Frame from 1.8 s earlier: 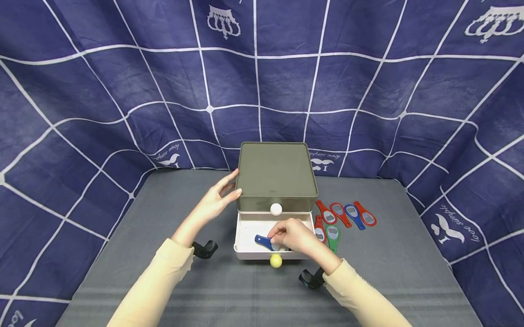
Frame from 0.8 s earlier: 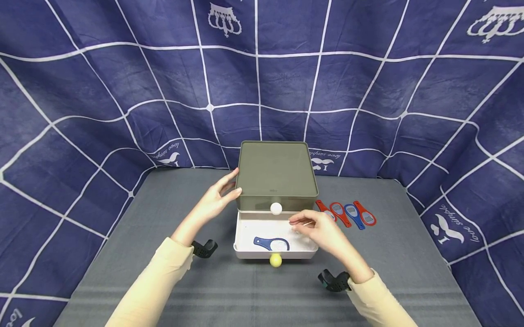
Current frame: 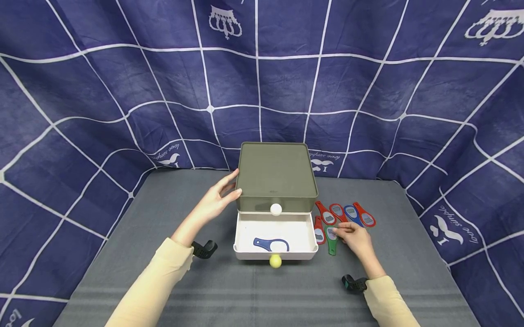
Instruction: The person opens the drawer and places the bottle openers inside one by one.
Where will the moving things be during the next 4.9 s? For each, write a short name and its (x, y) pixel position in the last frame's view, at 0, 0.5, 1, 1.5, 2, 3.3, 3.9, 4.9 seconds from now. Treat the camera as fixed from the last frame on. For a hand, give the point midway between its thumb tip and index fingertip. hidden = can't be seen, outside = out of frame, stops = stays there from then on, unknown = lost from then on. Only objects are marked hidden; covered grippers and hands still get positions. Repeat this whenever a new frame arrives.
green bottle opener: (332, 240) (332, 239) (333, 239) (334, 239) (339, 228) (283, 233) (273, 233) (273, 232)
right hand: (336, 231) (335, 235) (335, 237) (338, 241) (342, 230) (281, 234) (273, 233) (282, 230)

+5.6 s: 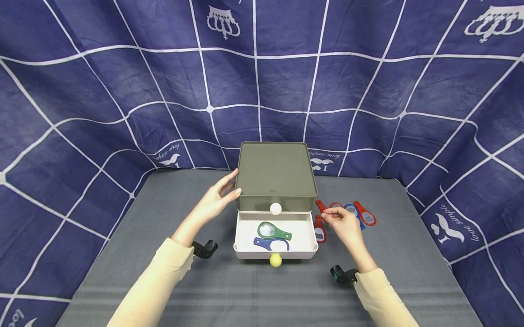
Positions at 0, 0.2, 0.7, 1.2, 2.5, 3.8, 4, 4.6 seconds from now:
red bottle opener: (319, 230) (319, 230) (319, 227) (319, 226) (333, 222) (278, 234) stops
right hand: (323, 216) (323, 223) (320, 228) (319, 229) (332, 217) (278, 232) (279, 231) (284, 229)

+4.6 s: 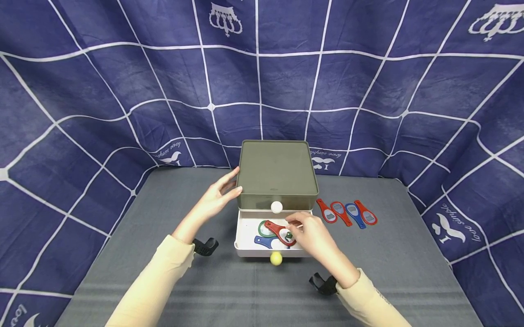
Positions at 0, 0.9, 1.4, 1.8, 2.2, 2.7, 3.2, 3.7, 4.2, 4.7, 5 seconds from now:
white drawer with yellow knob: (277, 235) (277, 235) (276, 235) (276, 234) (275, 228) (275, 219) stops
right hand: (285, 227) (273, 278) (269, 272) (269, 265) (267, 252) (268, 234) (270, 227) (268, 235) (269, 241) stops

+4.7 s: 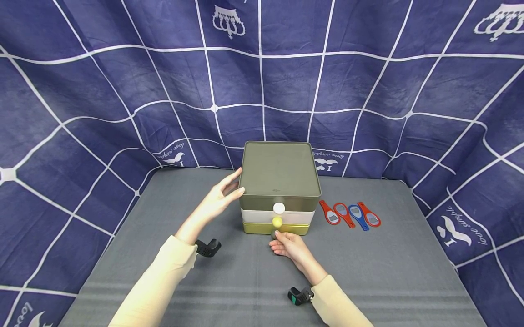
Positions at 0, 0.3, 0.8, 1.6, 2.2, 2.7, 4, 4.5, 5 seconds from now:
yellow drawer with green knob: (276, 229) (276, 231) (276, 241) (276, 247) stops
right hand: (271, 240) (270, 242) (270, 263) (269, 276) (298, 276) (349, 234) (375, 219) (374, 222) (382, 221)

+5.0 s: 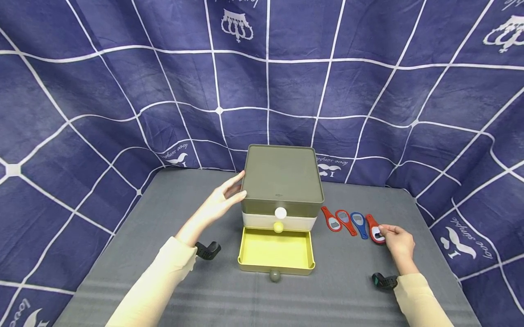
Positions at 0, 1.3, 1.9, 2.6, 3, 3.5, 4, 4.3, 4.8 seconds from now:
red bottle opener: (375, 230) (289, 253) (278, 259) stops
right hand: (384, 230) (288, 250) (280, 258) (293, 242) (331, 225) (365, 223) (366, 230) (365, 231) (363, 235)

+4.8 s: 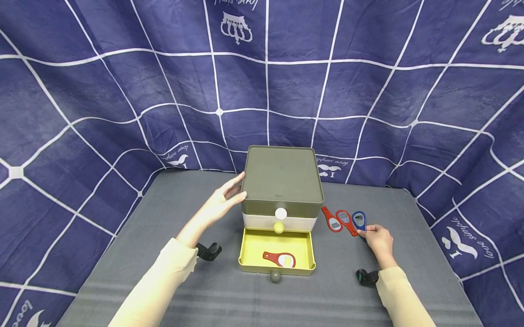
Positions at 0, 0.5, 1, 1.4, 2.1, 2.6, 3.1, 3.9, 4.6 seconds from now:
blue bottle opener: (360, 223) (352, 230) (309, 246) (288, 250) (275, 250) stops
right hand: (364, 235) (355, 242) (315, 257) (295, 261) (279, 261) (280, 256) (288, 250) (344, 223) (354, 229)

